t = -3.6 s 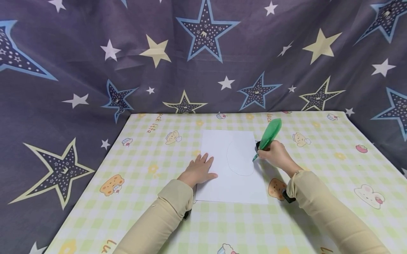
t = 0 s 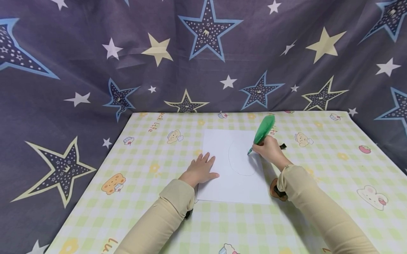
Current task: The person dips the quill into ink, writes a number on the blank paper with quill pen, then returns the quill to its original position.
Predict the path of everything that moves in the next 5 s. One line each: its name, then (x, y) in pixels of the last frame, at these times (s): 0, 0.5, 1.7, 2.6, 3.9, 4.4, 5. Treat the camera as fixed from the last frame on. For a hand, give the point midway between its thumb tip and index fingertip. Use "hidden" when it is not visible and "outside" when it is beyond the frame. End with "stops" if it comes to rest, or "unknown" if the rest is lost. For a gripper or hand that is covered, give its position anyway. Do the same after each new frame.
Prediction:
green feather quill pen: (261, 133) (260, 133) (256, 133) (253, 132) (249, 133) (246, 133) (245, 134)
right hand: (249, 146) (248, 146) (244, 146) (242, 146) (238, 145) (235, 146) (234, 147)

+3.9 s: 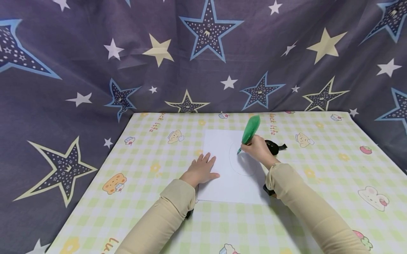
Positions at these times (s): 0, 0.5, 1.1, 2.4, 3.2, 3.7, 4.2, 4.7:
green feather quill pen: (249, 133) (247, 134) (245, 134) (243, 135) (241, 137) (241, 138) (242, 135) (246, 132)
right hand: (238, 146) (236, 146) (234, 147) (232, 148) (231, 149) (230, 150) (230, 149) (233, 146)

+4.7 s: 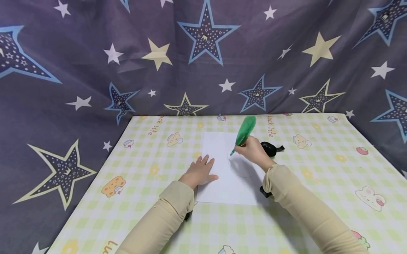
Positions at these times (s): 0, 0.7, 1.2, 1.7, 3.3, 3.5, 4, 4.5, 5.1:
green feather quill pen: (244, 134) (254, 130) (262, 128) (269, 129) (296, 130) (297, 131) (298, 133) stops
right hand: (231, 148) (239, 143) (247, 142) (253, 141) (276, 141) (278, 140) stops

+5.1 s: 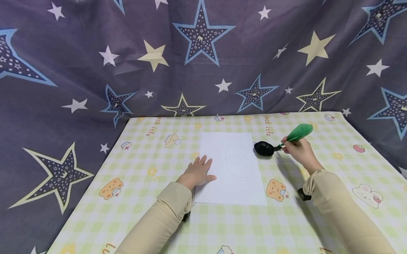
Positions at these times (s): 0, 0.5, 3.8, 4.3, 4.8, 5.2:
green feather quill pen: (296, 135) (293, 143) (285, 166) stops
right hand: (277, 140) (276, 140) (273, 159) stops

